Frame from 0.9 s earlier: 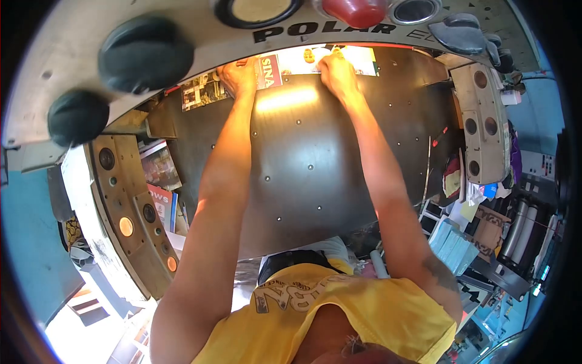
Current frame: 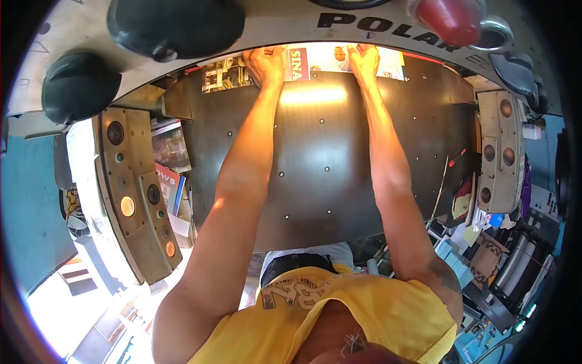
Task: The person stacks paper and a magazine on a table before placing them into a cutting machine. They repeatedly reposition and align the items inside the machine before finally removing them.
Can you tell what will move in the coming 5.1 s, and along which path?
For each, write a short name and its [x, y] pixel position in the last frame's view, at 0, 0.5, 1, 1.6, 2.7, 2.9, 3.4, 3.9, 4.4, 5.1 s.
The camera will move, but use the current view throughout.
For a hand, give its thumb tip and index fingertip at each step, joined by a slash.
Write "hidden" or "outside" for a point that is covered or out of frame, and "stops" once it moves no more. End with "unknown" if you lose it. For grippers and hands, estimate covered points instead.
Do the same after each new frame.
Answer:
open colorful magazine: [307, 63] [307, 63] [306, 65] [299, 66] [312, 75] stops
stack of white paper: hidden hidden [289, 44] [276, 43] [285, 55] stops
left hand: [285, 46]/[275, 52] [286, 46]/[274, 52] [289, 46]/[276, 52] [254, 46]/[243, 55] [260, 261]/[260, 237] [256, 260]/[257, 241] [252, 258]/[255, 234] [254, 259]/[257, 236] unknown
right hand: [345, 46]/[359, 38] [323, 47]/[333, 47] [323, 47]/[336, 48] [324, 39]/[335, 49] [401, 217]/[414, 192] [430, 234]/[448, 213] [430, 227]/[443, 209] [428, 226]/[442, 208] [428, 229]/[443, 211] [396, 162]/[401, 137]

